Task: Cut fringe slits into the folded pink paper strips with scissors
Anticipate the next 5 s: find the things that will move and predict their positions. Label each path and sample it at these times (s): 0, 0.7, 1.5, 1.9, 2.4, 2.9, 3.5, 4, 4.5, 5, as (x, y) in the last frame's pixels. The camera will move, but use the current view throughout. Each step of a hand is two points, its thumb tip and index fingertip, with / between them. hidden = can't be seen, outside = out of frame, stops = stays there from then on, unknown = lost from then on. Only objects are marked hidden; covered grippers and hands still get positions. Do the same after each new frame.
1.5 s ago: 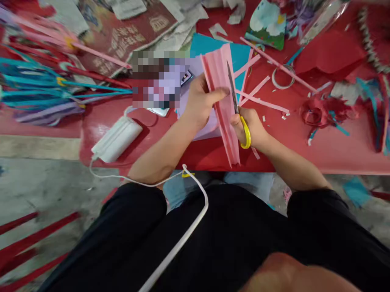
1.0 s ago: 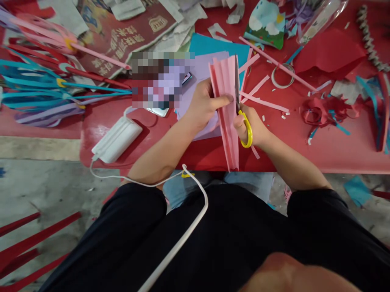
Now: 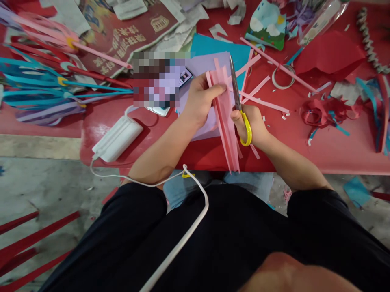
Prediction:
folded pink paper: (224, 115) (229, 113) (233, 118) (218, 76) (222, 52) (206, 36) (173, 24) (196, 25) (199, 28) (205, 32)
yellow-handled scissors: (240, 109) (251, 99) (256, 120) (270, 86) (263, 90) (251, 98) (236, 115) stops
left hand: (227, 86)/(223, 84) (236, 99)/(231, 87) (237, 86)/(241, 107) (226, 74)/(221, 85) (243, 94)/(238, 93) (231, 77)/(224, 83) (214, 57)/(203, 63) (229, 85)/(219, 74) (231, 87)/(221, 77) (233, 89)/(222, 86)
right hand: (226, 112)/(239, 121) (228, 100)/(243, 110) (238, 112)/(246, 108) (264, 100)/(248, 85) (234, 104)/(240, 91) (244, 99)/(234, 104) (228, 122)/(222, 130) (226, 119)/(224, 126) stops

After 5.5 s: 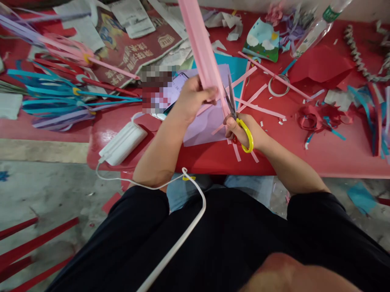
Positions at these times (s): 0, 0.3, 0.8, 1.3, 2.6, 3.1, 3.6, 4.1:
folded pink paper: (200, 39) (152, 27) (157, 25) hidden (156, 28) (154, 29) stops
left hand: (222, 88)/(212, 86) (187, 64)/(172, 65) (193, 68)/(177, 67) unknown

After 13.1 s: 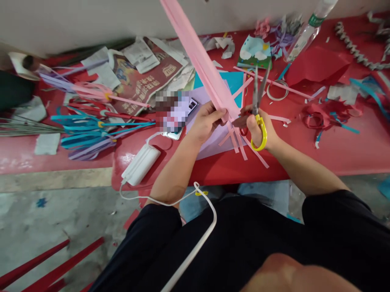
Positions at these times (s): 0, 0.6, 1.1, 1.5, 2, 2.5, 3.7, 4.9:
folded pink paper: (199, 55) (189, 56) (198, 58) (196, 58) (182, 52) (192, 55) (184, 57) (194, 65)
yellow-handled scissors: hidden (238, 130) (240, 130) (240, 130) (242, 129) (246, 123) (243, 126) (241, 129)
left hand: (230, 106)/(224, 114) (220, 97)/(213, 106) (226, 105)/(220, 112) (226, 103)/(220, 110) (228, 99)/(218, 109) (228, 102)/(216, 109) (217, 95)/(211, 104) (220, 99)/(217, 108)

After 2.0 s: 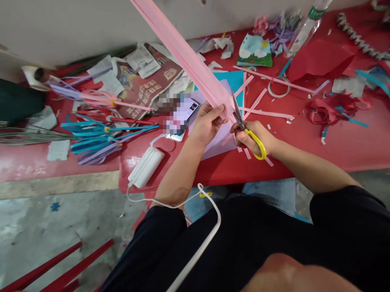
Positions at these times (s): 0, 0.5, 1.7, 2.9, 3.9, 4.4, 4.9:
folded pink paper: (182, 54) (192, 56) (184, 59) (194, 66) (196, 65) (210, 69) (210, 72)
left hand: (229, 98)/(219, 108) (229, 101)/(217, 109) (218, 95)/(213, 104) (220, 99)/(218, 108) (223, 100)/(220, 108) (233, 109)/(227, 115) (237, 111)/(231, 118)
right hand: (235, 136)/(237, 141) (233, 129)/(236, 127) (243, 128)/(237, 136) (240, 128)/(239, 142) (238, 135)/(233, 145) (244, 138)/(235, 140) (240, 133)/(236, 141)

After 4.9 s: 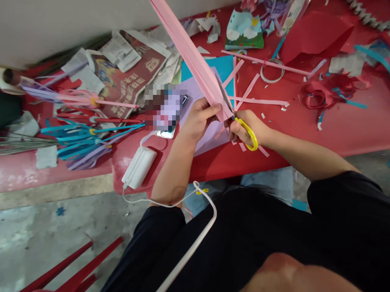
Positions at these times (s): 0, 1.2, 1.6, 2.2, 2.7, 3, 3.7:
folded pink paper: (191, 57) (183, 66) (187, 70) (191, 69) (191, 71) (186, 65) (192, 63)
left hand: (226, 101)/(221, 109) (206, 89)/(207, 93) (208, 92)/(209, 96) (215, 97)/(213, 103) (214, 95)/(212, 100) stops
right hand: (228, 125)/(228, 134) (228, 135)/(226, 140) (227, 134)/(227, 141) (225, 134)/(228, 141) (226, 127)/(226, 140) (225, 126)/(227, 140) (226, 130)/(226, 133)

